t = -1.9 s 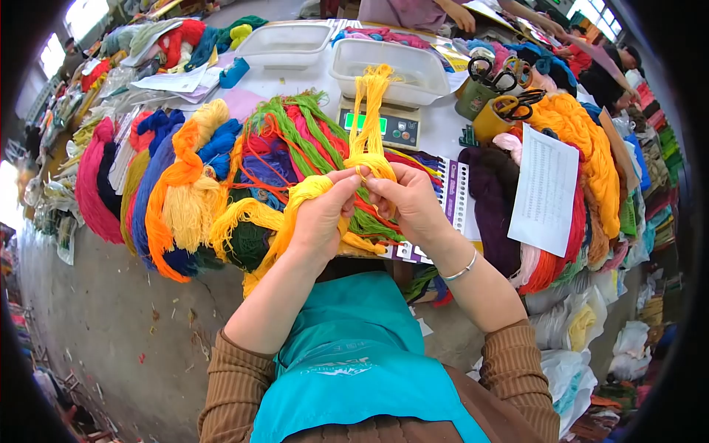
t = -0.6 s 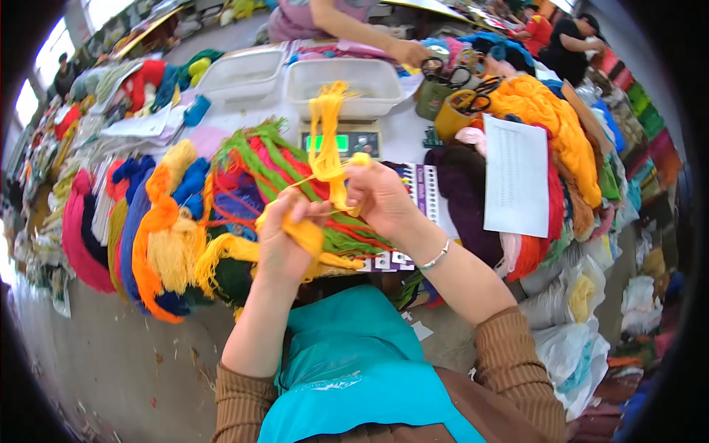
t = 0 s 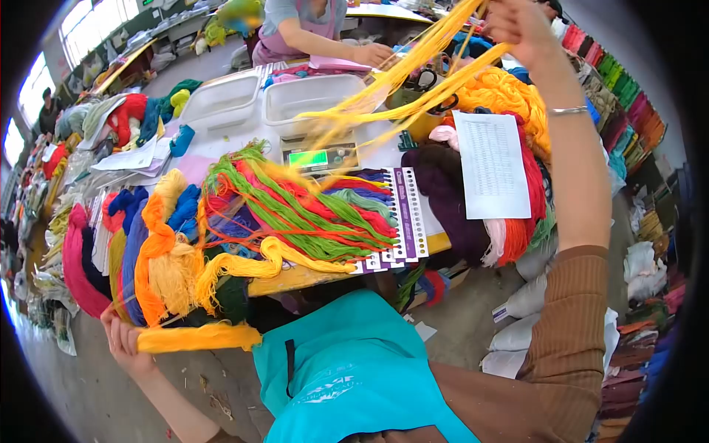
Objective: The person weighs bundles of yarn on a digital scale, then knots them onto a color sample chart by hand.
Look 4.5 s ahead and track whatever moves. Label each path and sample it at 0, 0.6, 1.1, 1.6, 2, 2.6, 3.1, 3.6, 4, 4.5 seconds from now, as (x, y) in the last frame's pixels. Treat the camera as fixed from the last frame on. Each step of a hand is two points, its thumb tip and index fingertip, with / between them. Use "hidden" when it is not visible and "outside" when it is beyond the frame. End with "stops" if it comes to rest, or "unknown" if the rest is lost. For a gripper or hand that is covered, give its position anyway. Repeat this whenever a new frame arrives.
large yellow yarn hank: (194, 338) (169, 399) (251, 386) (352, 329) (350, 323) (325, 299) (321, 291) (330, 286) (334, 285) (336, 279)
small yellow yarn bundle: (421, 69) (607, 210) (488, 302) (429, 314) (408, 299) (375, 290) (377, 256) (386, 252) (390, 255) (391, 258)
left hand: (105, 323)/(104, 314) (114, 390)/(112, 384) (197, 394)/(209, 389) (423, 328)/(418, 319) (404, 307)/(402, 295) (377, 293)/(371, 292) (360, 262)/(364, 269) (373, 258)/(373, 262) stops

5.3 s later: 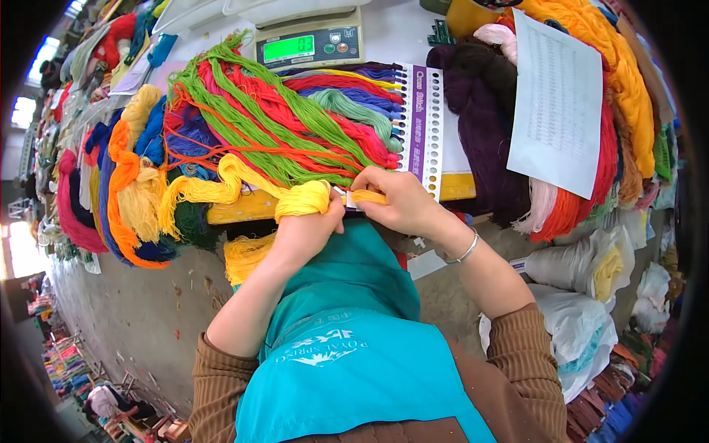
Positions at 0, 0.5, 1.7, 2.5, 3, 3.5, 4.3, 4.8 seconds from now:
large yellow yarn hank: (288, 210) (275, 199) (283, 204) (245, 227) (246, 222) (257, 212) (259, 209) (222, 236)
small yellow yarn bundle: (368, 197) (341, 198) (343, 193) (311, 206) (319, 206) (332, 205) (328, 200) (298, 212)
left hand: (340, 199)/(341, 206) (317, 186)/(317, 197) (316, 196)/(324, 202) (275, 223)/(274, 202) (278, 220)/(276, 205) (289, 223)/(292, 202) (283, 215)/(280, 193) (227, 239)/(231, 223)
right hand: (363, 203)/(362, 188) (355, 200)/(360, 186) (347, 193)/(352, 172) (363, 208)/(356, 195) (364, 199)/(361, 192) (378, 193)/(374, 184) (364, 203)/(357, 188) (355, 205)/(347, 193)

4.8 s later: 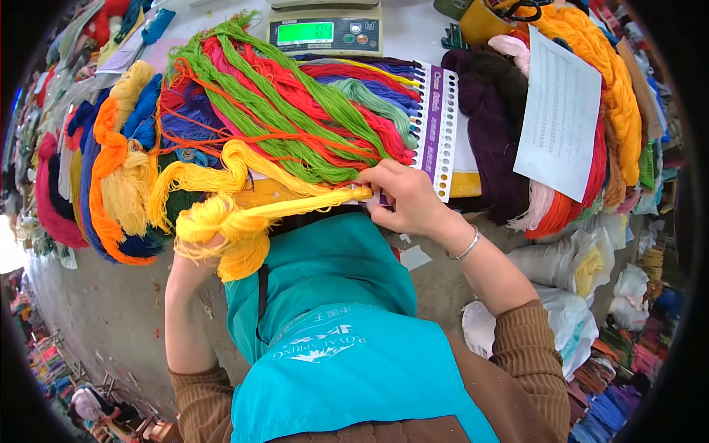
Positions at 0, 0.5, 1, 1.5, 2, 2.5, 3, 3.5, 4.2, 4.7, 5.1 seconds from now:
large yellow yarn hank: (225, 229) (209, 211) (168, 189) (307, 195) (308, 196) (265, 216) (213, 249) (183, 251) (158, 248) (157, 248) (143, 261)
small yellow yarn bundle: (301, 205) (291, 200) (261, 149) (253, 144) (254, 144) (251, 144) (197, 148) stops
left hand: (230, 233)/(235, 215) (198, 188)/(201, 183) (116, 103)/(128, 81) (350, 196)/(349, 189) (347, 198)/(346, 190) (258, 174)/(299, 162) (194, 232)/(235, 200) (195, 268)/(193, 222) (166, 265)/(167, 226) (164, 257)/(163, 217) (148, 273)/(149, 254)
right hand: (374, 199)/(369, 187) (367, 197)/(361, 189) (366, 202)/(364, 184) (368, 205)/(368, 181) (367, 205)/(369, 184) (364, 203)/(365, 183) (246, 238)/(249, 236) (221, 231)/(225, 231) (177, 247)/(176, 235) (174, 247)/(177, 239) (152, 260)/(154, 248)

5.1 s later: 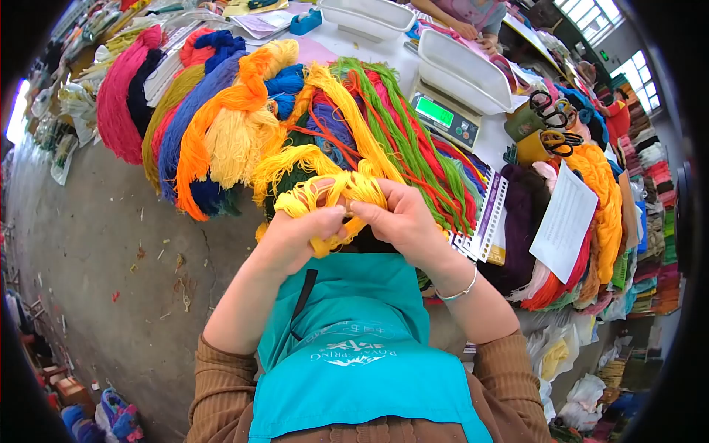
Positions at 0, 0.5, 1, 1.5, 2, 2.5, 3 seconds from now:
large yellow yarn hank: (330, 199) (214, 238) (193, 330) (202, 357) (221, 284) (235, 263) (254, 243)
small yellow yarn bundle: hidden (402, 88) (482, 47) (498, 37) (476, 80) stops
left hand: (332, 212)/(342, 198) (133, 255)/(136, 262) (150, 342)/(156, 340) (150, 336)/(156, 338) (172, 296)/(177, 300) (200, 249)/(210, 250) (232, 234)/(250, 228)
right hand: (357, 202)/(350, 196) (509, 12)/(496, 20) unknown

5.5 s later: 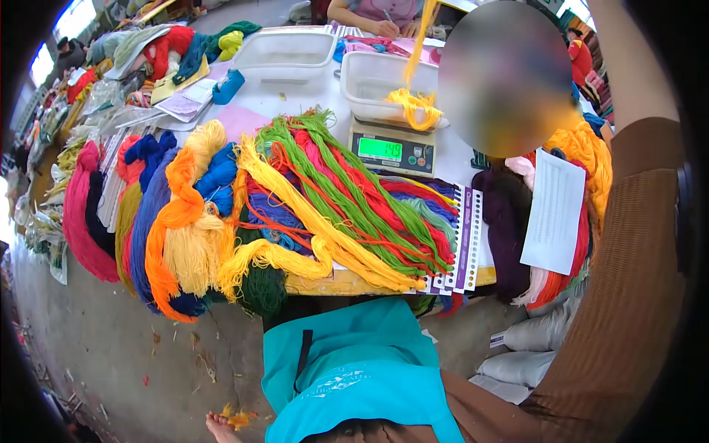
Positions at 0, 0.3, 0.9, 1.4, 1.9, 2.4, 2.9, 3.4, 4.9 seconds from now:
large yellow yarn hank: hidden (241, 401) (243, 369) (242, 371) (241, 356) (288, 365) (387, 336) (394, 322) (196, 339)
small yellow yarn bundle: (414, 107) (414, 107) (414, 106) (412, 106) (436, 105) (598, 283) (457, 309) (433, 313) (495, 330)

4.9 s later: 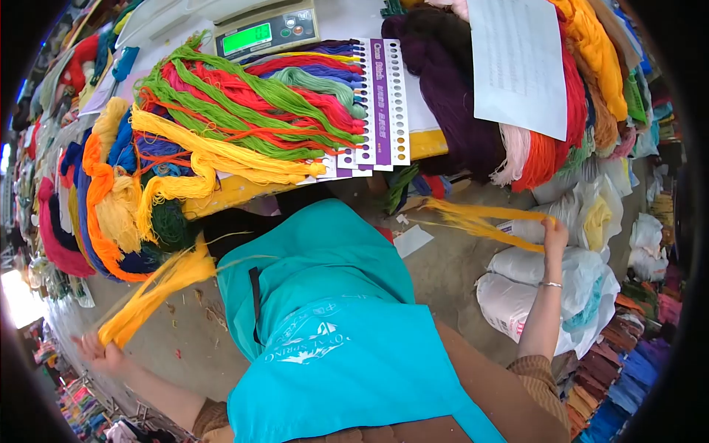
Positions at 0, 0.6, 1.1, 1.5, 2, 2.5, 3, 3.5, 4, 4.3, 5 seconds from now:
large yellow yarn hank: (155, 293) (225, 270) (273, 245) (274, 226) (279, 194) (283, 186) (283, 188) (290, 164) (297, 155) (294, 159) (254, 166)
small yellow yarn bundle: (487, 221) (405, 197) (363, 213) (356, 201) (364, 145) (365, 154) (364, 162) (365, 164) (364, 162) (350, 155) (325, 161)
white and purple color sample card: (336, 169) (336, 169) (336, 169) (336, 169) (356, 167) (350, 166) (349, 169) (346, 170) (349, 171) (353, 169) (335, 171)
left hand: (79, 343)/(72, 330) (275, 268)/(287, 246) (350, 216)/(343, 209) (341, 190)/(342, 201) (346, 163)/(341, 170) (341, 157)/(341, 158) (344, 158)/(343, 166) (336, 157)/(345, 165) (342, 157)/(348, 166) (347, 158)/(349, 171) (294, 150)/(293, 163)
right hand: (544, 218)/(542, 221) (406, 214)/(399, 212) (356, 230)/(354, 218) (356, 203)/(352, 188) (356, 146)/(350, 145) (356, 154)/(350, 151) (355, 163)/(352, 157) (356, 163)/(352, 156) (356, 163)/(352, 155) (355, 161)/(352, 153) (348, 165)/(350, 154)

